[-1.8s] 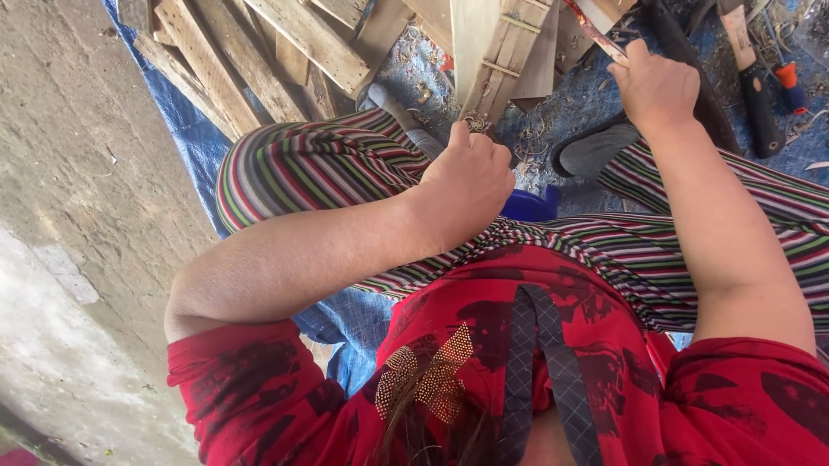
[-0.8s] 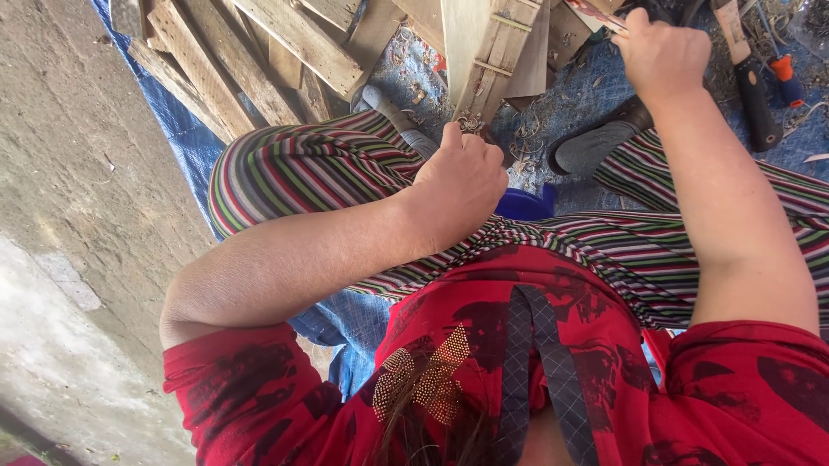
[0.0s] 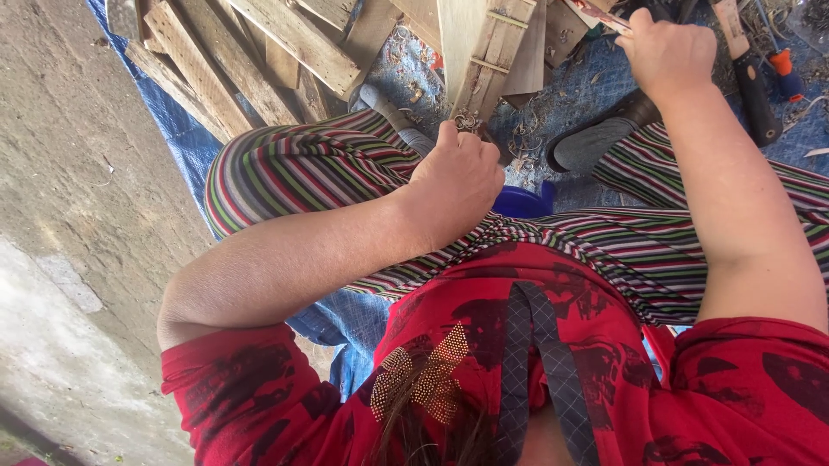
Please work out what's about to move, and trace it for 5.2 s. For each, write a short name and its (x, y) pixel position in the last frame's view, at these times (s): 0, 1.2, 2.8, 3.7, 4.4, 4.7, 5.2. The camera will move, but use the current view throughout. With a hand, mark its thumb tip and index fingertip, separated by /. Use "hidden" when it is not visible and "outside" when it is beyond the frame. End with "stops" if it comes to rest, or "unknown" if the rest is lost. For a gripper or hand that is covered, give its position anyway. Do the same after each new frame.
wooden-handled varnish brush: (601, 14) (587, 21) (598, 7) (566, 29) hidden hidden hidden
wooden strip with small crossbars: (494, 54) (495, 54) (494, 56) (489, 59) (491, 66) (499, 67) (506, 68)
right hand: (623, 31)/(650, 28) (615, 45)/(641, 36) (613, 13)/outside (590, 48)/(615, 36) (656, 32)/(682, 15) (725, 33)/(738, 31) (718, 41)/(722, 45)

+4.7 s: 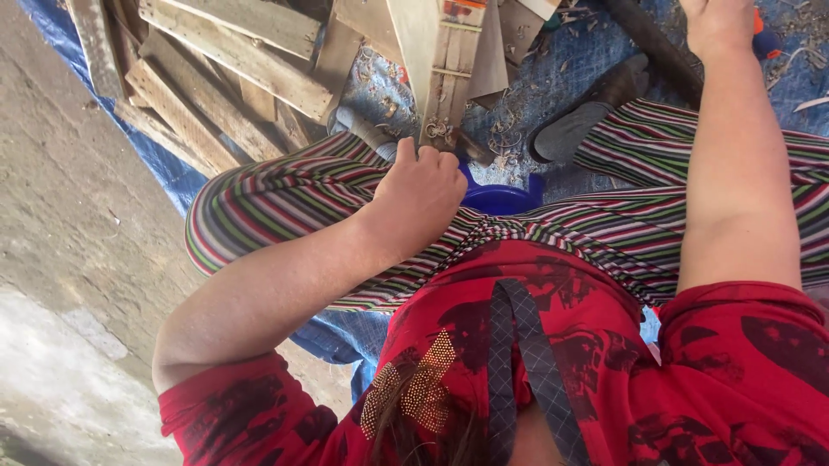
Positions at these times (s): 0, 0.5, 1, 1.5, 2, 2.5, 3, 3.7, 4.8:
wooden-handled varnish brush: hidden hidden hidden outside (533, 45) (526, 28) (519, 19) (513, 25) (524, 37)
wooden strip with small crossbars: (452, 70) (460, 70) (456, 71) (449, 68) (438, 69) (435, 70) (435, 73) (434, 72) (445, 70)
right hand: outside (682, 3)/(688, 7) (674, 6)/(678, 16) outside/(659, 22) (551, 74)/(572, 63) (553, 48)/(578, 36) (545, 27)/outside (539, 47)/(564, 35) (560, 63)/(579, 55)

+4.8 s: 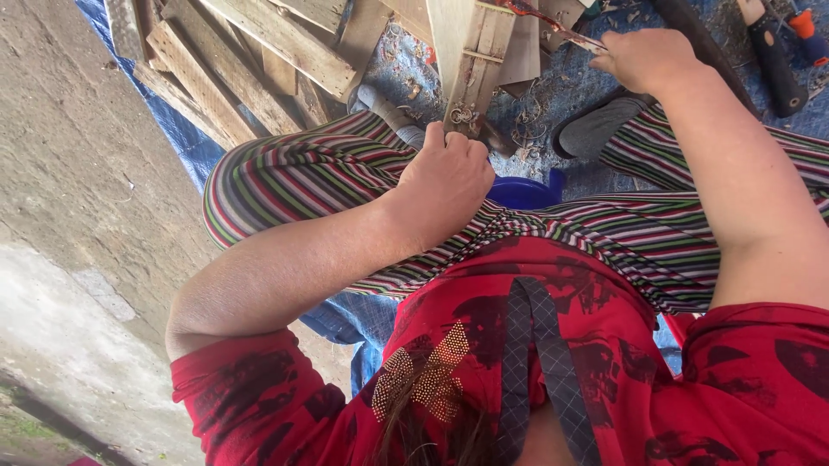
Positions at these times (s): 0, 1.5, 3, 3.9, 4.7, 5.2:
wooden-handled varnish brush: (560, 30) (548, 33) (559, 28) (552, 41) (546, 32) outside
wooden strip with small crossbars: (481, 57) (479, 53) (475, 55) (478, 54) (482, 51) (483, 17)
left hand: (466, 180)/(466, 168) (468, 178)/(464, 168) (465, 179)/(462, 166) (464, 177)/(462, 164) (445, 187)/(445, 181) (489, 100)/(446, 47)
right hand: (595, 59)/(616, 53) (587, 61)/(611, 53) (592, 52)/(620, 39) (588, 76)/(589, 70) (571, 70)/(577, 53) outside

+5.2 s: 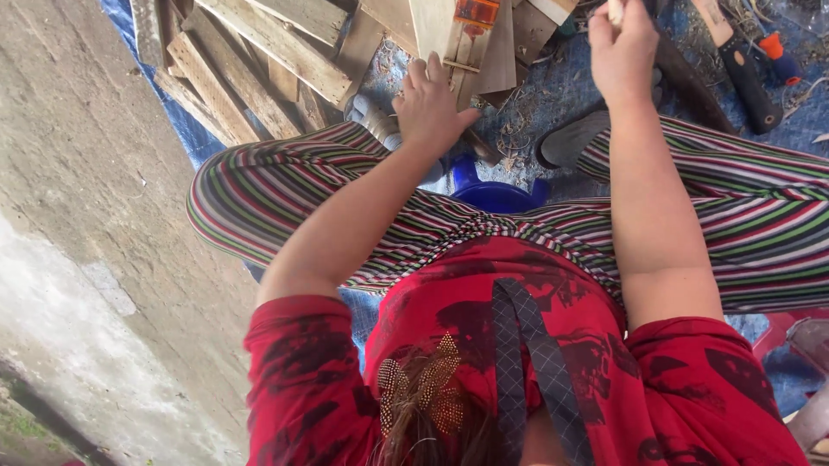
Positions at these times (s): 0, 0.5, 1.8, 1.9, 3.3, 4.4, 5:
wooden-handled varnish brush: (615, 10) outside outside outside (681, 11) (649, 21) (521, 19)
wooden strip with small crossbars: (469, 36) (474, 11) outside outside outside (471, 30) (476, 35)
left hand: (474, 113)/(433, 62) (472, 87)/(434, 48) outside outside (478, 27)/(448, 5) (489, 55)/(448, 28) (481, 63)/(441, 35)
right hand: (599, 22)/(602, 16) (606, 17)/(609, 12) (599, 22)/(605, 14) (604, 18)/(609, 18) (678, 12)/(686, 4) outside (534, 26)/(531, 14)

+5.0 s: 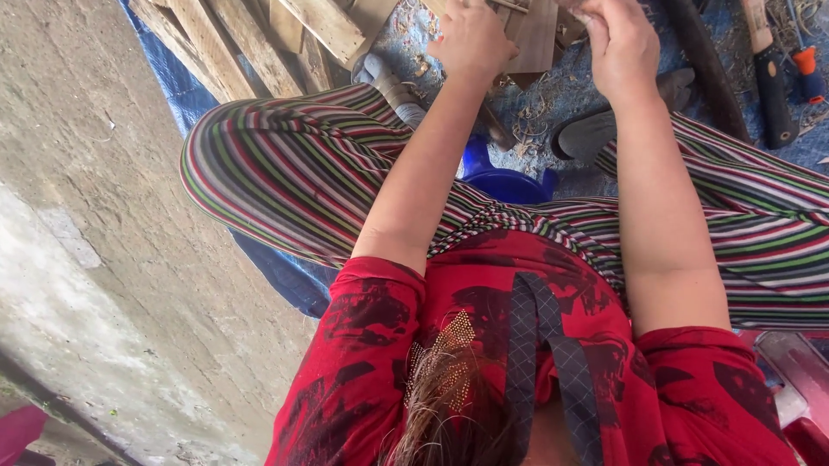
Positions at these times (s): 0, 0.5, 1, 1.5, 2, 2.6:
wooden-handled varnish brush: (576, 8) (577, 0) (562, 7) (558, 8) outside (569, 7)
right hand: (588, 17)/(588, 3) (589, 1)/outside (589, 16)/(586, 5) (583, 12)/(584, 6) (601, 1)/outside (602, 17)/(600, 7)

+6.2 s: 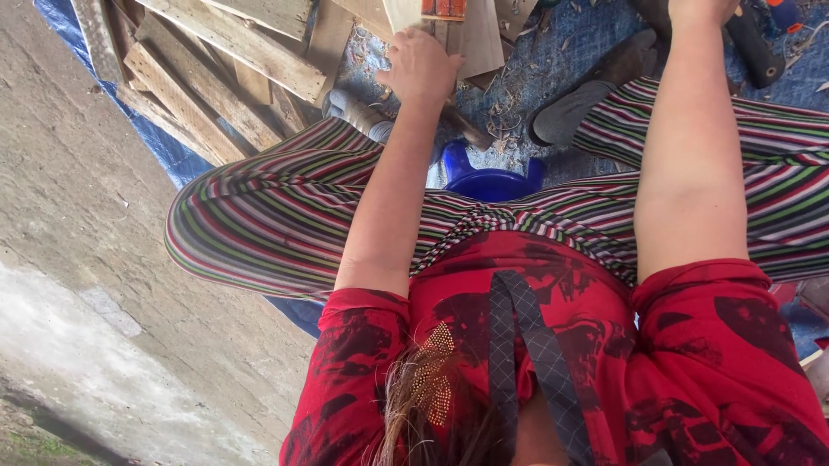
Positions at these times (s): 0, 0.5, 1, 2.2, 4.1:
wooden strip with small crossbars: (444, 16) (441, 19) (447, 35) (446, 31) (440, 23)

